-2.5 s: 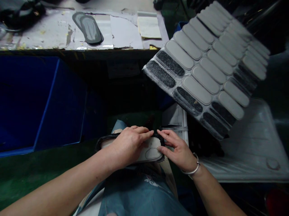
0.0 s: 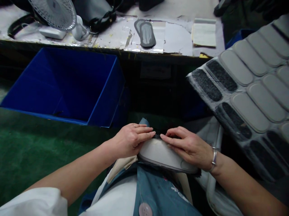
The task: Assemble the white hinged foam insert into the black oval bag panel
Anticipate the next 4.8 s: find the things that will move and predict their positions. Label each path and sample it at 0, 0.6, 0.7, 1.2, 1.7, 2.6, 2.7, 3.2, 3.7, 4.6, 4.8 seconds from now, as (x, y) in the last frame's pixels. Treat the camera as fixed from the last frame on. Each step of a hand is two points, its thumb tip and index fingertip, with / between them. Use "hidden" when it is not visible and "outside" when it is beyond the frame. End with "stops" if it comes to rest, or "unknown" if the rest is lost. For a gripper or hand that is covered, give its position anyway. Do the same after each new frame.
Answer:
left hand: (144, 140)/(156, 134) (141, 129)/(148, 124) (137, 131)/(145, 128) (144, 168)/(151, 160) (152, 168)/(160, 167) (156, 165)/(158, 165) (157, 164)/(158, 164) (154, 167)/(163, 168) (157, 171)/(167, 167) (152, 169)/(160, 167) (152, 171)/(159, 171)
right hand: (172, 145)/(160, 137) (158, 152)/(157, 134) (159, 154)/(157, 135) (180, 168)/(176, 148) (188, 176)/(183, 174) (179, 171)/(180, 171) (179, 170)/(179, 171) (181, 172)/(177, 172) (182, 175)/(173, 169) (179, 179)/(172, 175) (181, 178)/(172, 173)

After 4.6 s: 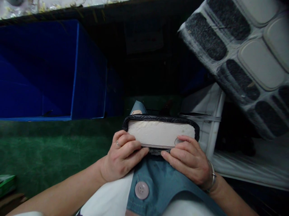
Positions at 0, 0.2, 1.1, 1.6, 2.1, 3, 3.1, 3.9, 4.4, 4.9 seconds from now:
left hand: (141, 153)/(150, 150) (142, 155)/(149, 154) (131, 153)/(136, 154) (129, 150)/(135, 149) (139, 154)/(144, 152) (143, 148)/(145, 148) (143, 148)/(144, 148) (138, 153)/(146, 148) (139, 153)/(147, 154) (140, 154)/(147, 155)
right hand: (171, 158)/(164, 156) (174, 157)/(164, 154) (174, 161)/(164, 156) (174, 160)/(164, 156) (171, 156)/(166, 154) (167, 150)/(167, 151) (167, 149)/(167, 151) (174, 159)/(165, 155) (176, 157)/(169, 157) (173, 154)/(169, 152)

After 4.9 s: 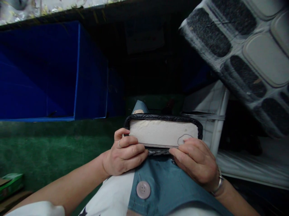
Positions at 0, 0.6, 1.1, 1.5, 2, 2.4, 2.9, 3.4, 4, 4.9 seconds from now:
black bag with white oval foam insert: (163, 133) (163, 133) (163, 132) (163, 132) (162, 132) (162, 134) (162, 134) (163, 134) (163, 133) (156, 134)
left hand: (143, 153)/(149, 154) (140, 149)/(147, 149) (146, 148)/(147, 147) (146, 147)/(147, 146) (147, 148)/(147, 148) (145, 151)/(147, 150) (144, 155)/(148, 155) (141, 150)/(151, 152) (122, 147)/(116, 136) (107, 153)/(112, 154)
right hand: (176, 154)/(171, 152) (175, 154)/(171, 153) (172, 151)/(172, 152) (169, 149)/(173, 152) (169, 148)/(171, 150) (170, 149)/(171, 150) (176, 156)/(167, 156) (177, 158)/(168, 159) (176, 152)/(171, 150) (165, 150)/(167, 150)

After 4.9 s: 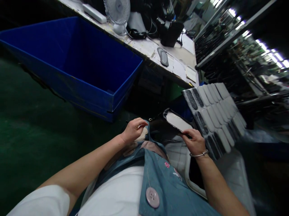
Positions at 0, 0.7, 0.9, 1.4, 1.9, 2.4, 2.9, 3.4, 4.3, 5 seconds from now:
left hand: (143, 125)/(148, 126) (158, 125)/(161, 123) (165, 126)/(172, 122) (171, 125)/(173, 127) (174, 127)/(178, 127) (176, 129)/(178, 129) (175, 131)/(178, 132) (176, 130)/(179, 131) (178, 128)/(180, 129) (175, 127)/(183, 128)
right hand: (181, 133)/(182, 133) (187, 136)/(189, 136) (189, 137)/(191, 133) (193, 138)/(192, 138) (188, 137)/(189, 131) (189, 135)/(186, 135) (189, 136)/(185, 134) (190, 137)/(187, 134) (187, 132)/(186, 133) (187, 130)/(188, 132)

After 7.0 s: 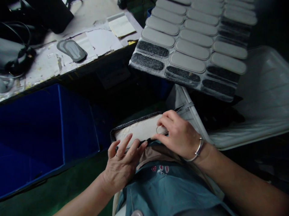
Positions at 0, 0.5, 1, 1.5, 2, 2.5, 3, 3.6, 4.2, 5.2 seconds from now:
left hand: (136, 153)/(147, 145) (137, 155)/(148, 144) (138, 155)/(148, 143) (138, 156)/(147, 144) (137, 155)/(147, 144) (138, 154)/(149, 144) (137, 154)/(149, 144) (141, 155)/(151, 145) (134, 154)/(143, 144) (126, 154)/(125, 153)
right hand: (156, 131)/(158, 127) (166, 141)/(170, 113) (161, 137)/(166, 109) (160, 137)/(165, 110) (162, 136)/(166, 110) (162, 135)/(166, 111) (167, 140)/(169, 111) (167, 138)/(167, 111) (172, 142)/(167, 132) (135, 151)/(130, 145)

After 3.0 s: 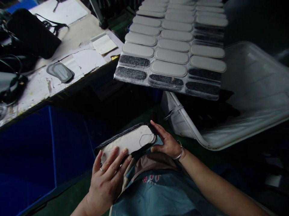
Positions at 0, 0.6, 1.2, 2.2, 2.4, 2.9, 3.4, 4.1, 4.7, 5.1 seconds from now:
black bag with white oval foam insert: (127, 143) (127, 143) (127, 145) (118, 151) (119, 150) stops
left hand: (122, 169)/(132, 158) (125, 170)/(133, 159) (120, 169)/(125, 159) (109, 172)/(108, 171) (109, 173)/(108, 172) (109, 169)/(107, 172) (110, 168)/(107, 173) (108, 172)/(97, 167) (112, 171)/(94, 159) (113, 169)/(92, 161)
right hand: (150, 151)/(151, 121) (150, 149)/(148, 122) (155, 153)/(143, 146) (117, 167)/(112, 162) (117, 167)/(116, 166) (117, 163)/(118, 165) (136, 161)/(123, 159) (132, 173)/(118, 164) (130, 173)/(113, 167) (127, 177)/(113, 166)

